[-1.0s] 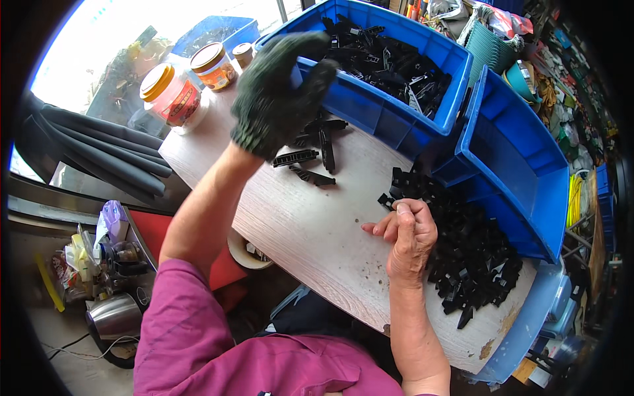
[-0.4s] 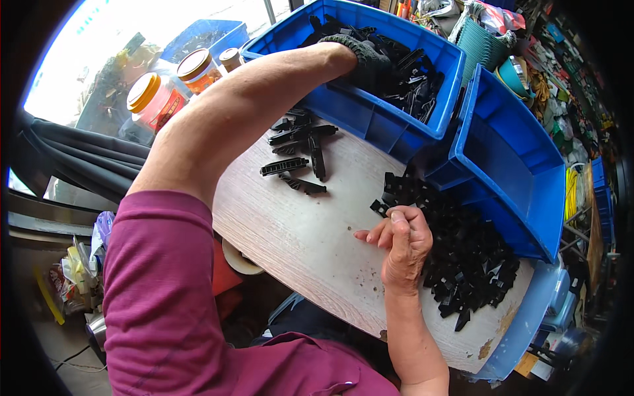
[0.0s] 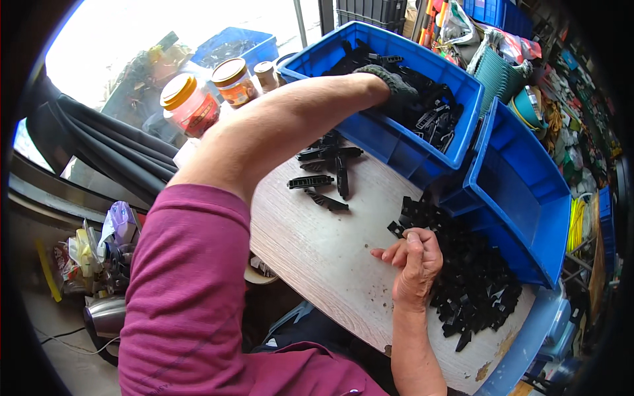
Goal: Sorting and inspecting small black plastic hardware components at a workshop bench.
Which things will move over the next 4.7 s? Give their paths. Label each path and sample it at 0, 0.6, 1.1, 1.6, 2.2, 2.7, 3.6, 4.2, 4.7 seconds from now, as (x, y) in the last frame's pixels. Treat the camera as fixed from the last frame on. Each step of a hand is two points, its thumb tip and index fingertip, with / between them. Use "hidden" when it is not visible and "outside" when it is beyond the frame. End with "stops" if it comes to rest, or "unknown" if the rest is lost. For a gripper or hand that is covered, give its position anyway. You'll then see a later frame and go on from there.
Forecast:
handful of long black plastic parts: hidden hidden (410, 99) (400, 58) (333, 156) stops
left hand: (408, 104)/(405, 95) (391, 97)/(392, 94) (402, 113)/(402, 99) (411, 57)/(404, 45) (343, 154)/(340, 137) (347, 93)/(343, 70) (381, 91)/(382, 82) (389, 94)/(394, 76) (372, 84)/(371, 79)

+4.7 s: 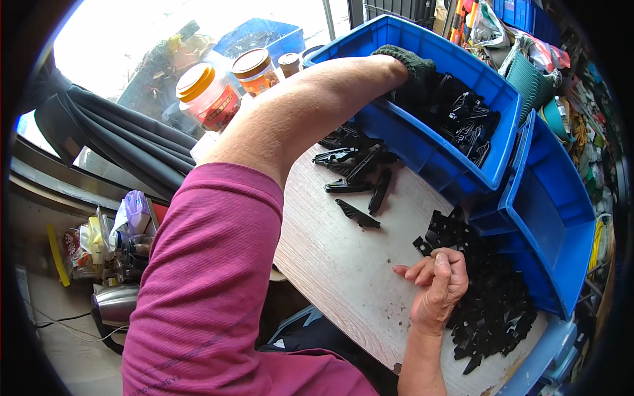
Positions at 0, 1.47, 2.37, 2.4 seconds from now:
handful of long black plastic parts: (424, 95) (426, 33) (334, 120) (333, 120)
left hand: (403, 82)/(402, 77) (422, 43)/(425, 18) (358, 131)/(347, 110) (362, 133)/(350, 113)

